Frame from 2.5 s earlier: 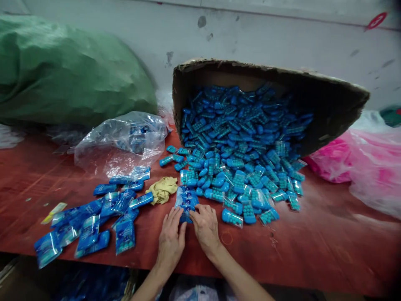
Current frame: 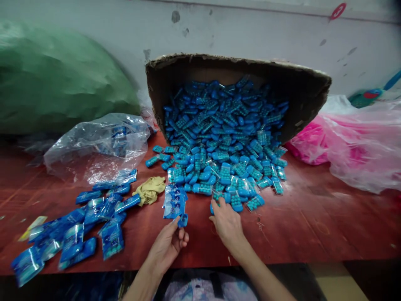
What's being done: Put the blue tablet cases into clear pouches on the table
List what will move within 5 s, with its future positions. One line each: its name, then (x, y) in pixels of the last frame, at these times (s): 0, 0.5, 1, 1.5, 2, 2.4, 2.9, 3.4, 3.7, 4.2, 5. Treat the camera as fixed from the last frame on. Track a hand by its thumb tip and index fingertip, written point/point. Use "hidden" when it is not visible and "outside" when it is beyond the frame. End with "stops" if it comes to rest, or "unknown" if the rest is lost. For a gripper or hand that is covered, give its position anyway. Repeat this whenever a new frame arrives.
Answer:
blue printed pouch: (181, 220) (182, 219) (186, 221) (184, 220) (186, 220) (184, 221) (184, 219) (187, 221) (189, 222) (192, 225) hidden
blue tablet case: (213, 207) (214, 208) (215, 209) (207, 207) (205, 210) (203, 213) (200, 219) (197, 225) (195, 225) (196, 230) hidden
left hand: (183, 218)/(180, 228) (182, 218)/(181, 223) (189, 218)/(188, 224) (183, 219)/(183, 226) (185, 219)/(184, 225) (185, 219)/(185, 224) (184, 217)/(185, 220) (189, 221)/(192, 224) (192, 220)/(194, 223) (193, 226)/(200, 223) (138, 212)/(147, 205)
right hand: (213, 215)/(211, 203) (214, 197)/(208, 188) (195, 217)/(186, 206) (208, 213)/(205, 199) (208, 207)/(206, 195) (205, 213)/(205, 201) (199, 226)/(204, 215) (202, 223)/(201, 218) (200, 231)/(199, 221) (198, 236)/(194, 215) (184, 217)/(181, 210)

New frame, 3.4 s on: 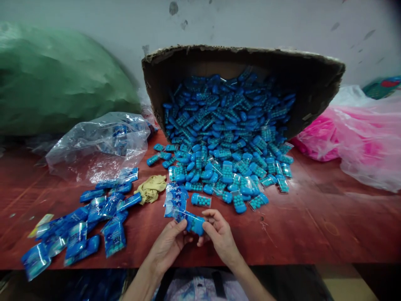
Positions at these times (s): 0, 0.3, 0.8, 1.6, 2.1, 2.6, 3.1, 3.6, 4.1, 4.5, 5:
left hand: (188, 220)/(191, 224) (191, 219)/(194, 222) (193, 226)/(200, 223) (137, 212)/(147, 204) (177, 218)/(173, 217) (176, 219)/(169, 216) (175, 217)/(172, 215) (173, 223)/(177, 213) (152, 207)/(148, 197) (165, 215)/(164, 204) (174, 219)/(175, 217)
right hand: (202, 223)/(202, 218) (200, 231)/(199, 221) (198, 237)/(193, 214) (184, 216)/(181, 210) (187, 211)/(186, 213) (190, 211)/(188, 214) (186, 207)/(185, 211) (185, 214)/(184, 216) (156, 191)/(156, 189) (178, 208)/(176, 203) (181, 219)/(176, 212)

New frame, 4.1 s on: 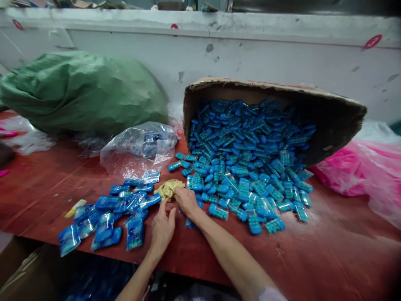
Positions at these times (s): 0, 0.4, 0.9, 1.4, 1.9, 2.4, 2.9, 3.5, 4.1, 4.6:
blue printed pouch: (190, 223) (193, 221) (192, 221) (202, 230) (203, 236) (202, 237) (201, 237) (200, 237) (201, 235) (195, 237)
blue tablet case: (219, 212) (219, 212) (219, 212) (219, 212) (219, 212) (219, 212) (219, 212) (215, 210) (219, 230) (219, 233)
left hand: (173, 208)/(169, 199) (183, 219)/(182, 208) (193, 224)/(192, 223) (203, 226)/(202, 229) (204, 228)/(202, 230) (202, 229)/(201, 230) (201, 228)/(200, 231) (198, 230)/(197, 239) (197, 227)/(198, 238) (192, 231)/(191, 233)
right hand: (176, 194)/(176, 193) (195, 214)/(194, 210) (200, 225)/(195, 218) (204, 223)/(205, 231) (204, 226)/(207, 235) (205, 226)/(204, 233) (203, 228)/(204, 238) (217, 212)/(214, 206) (222, 223)/(224, 219) (219, 233)/(222, 223)

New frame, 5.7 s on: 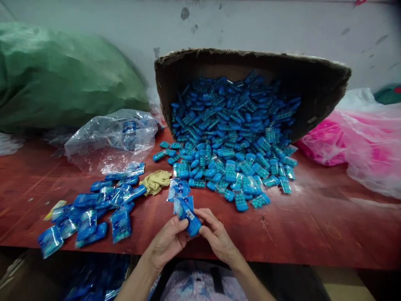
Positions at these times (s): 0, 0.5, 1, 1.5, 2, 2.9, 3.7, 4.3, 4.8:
blue printed pouch: (189, 219) (187, 220) (133, 188) (133, 188) (133, 188) hidden hidden hidden hidden
blue tablet case: (193, 225) (190, 223) (135, 188) (135, 188) (135, 188) hidden hidden hidden hidden
blue printed pouch: (184, 203) (184, 203) (182, 206) (182, 207) (181, 206) (189, 211) (199, 214) (194, 216) (193, 217)
blue tablet case: (241, 201) (241, 201) (241, 201) (241, 201) (241, 201) (241, 201) (241, 201) (228, 203) (217, 205)
left hand: (190, 220)/(193, 216) (185, 216)/(189, 217) (158, 208)/(163, 203) (171, 212)/(173, 209) (183, 209)/(182, 211) (193, 209)/(191, 213) (204, 210)/(202, 215) (196, 210)/(193, 221) (194, 210)/(192, 220)
right hand: (200, 228)/(193, 212) (195, 223)/(190, 213) (189, 205)/(188, 202) (189, 202)/(189, 201) (188, 210)/(185, 206) (196, 208)/(197, 217) (205, 212)/(207, 223) (228, 201)/(230, 186) (222, 207)/(220, 192)

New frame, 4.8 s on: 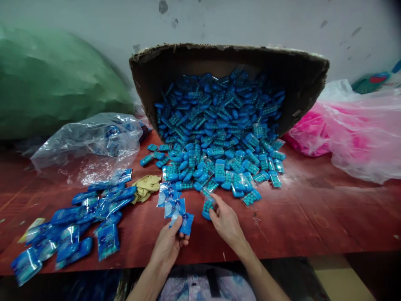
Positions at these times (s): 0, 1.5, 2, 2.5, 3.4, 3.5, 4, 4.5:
blue printed pouch: (184, 222) (172, 225) (171, 222) (169, 224) (174, 225) (175, 226) (181, 225) (184, 226)
blue tablet case: (208, 207) (191, 231) (192, 226) (191, 227) (190, 229) (189, 230) (189, 232) (189, 229)
left hand: (184, 215)/(182, 226) (169, 216)/(172, 224) (165, 215)/(168, 220) (166, 215)/(169, 219) (173, 216)/(176, 219) (173, 216)/(176, 220) (182, 218)/(185, 215) (183, 220)/(186, 219)
right hand: (213, 209)/(210, 193) (193, 224)/(189, 223) (192, 222)/(190, 218) unknown

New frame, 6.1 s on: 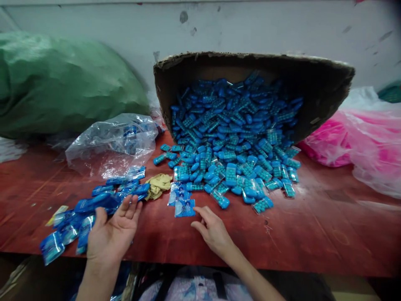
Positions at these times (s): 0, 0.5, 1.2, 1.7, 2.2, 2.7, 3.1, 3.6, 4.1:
blue printed pouch: (185, 208) (183, 210) (182, 210) (181, 215) (185, 218) (190, 218) (189, 220) stops
blue tablet case: (220, 199) (220, 199) (220, 199) (220, 199) (220, 199) (220, 199) (220, 199) (213, 204) (215, 206)
left hand: (108, 210)/(130, 197) (176, 214)/(177, 211) (175, 213)/(173, 211) (187, 215)/(188, 216) (191, 214)/(189, 222) (194, 218)/(194, 221) (193, 218)/(191, 223) (185, 217)/(183, 224) (185, 217)/(182, 223)
right hand: (194, 221)/(191, 208) (191, 207)/(190, 206) (189, 205)/(186, 203) (188, 214)/(189, 220) (190, 215)/(192, 223) (195, 215)/(198, 222) (200, 212)/(200, 227) (215, 209)/(216, 203) (218, 212)/(217, 198)

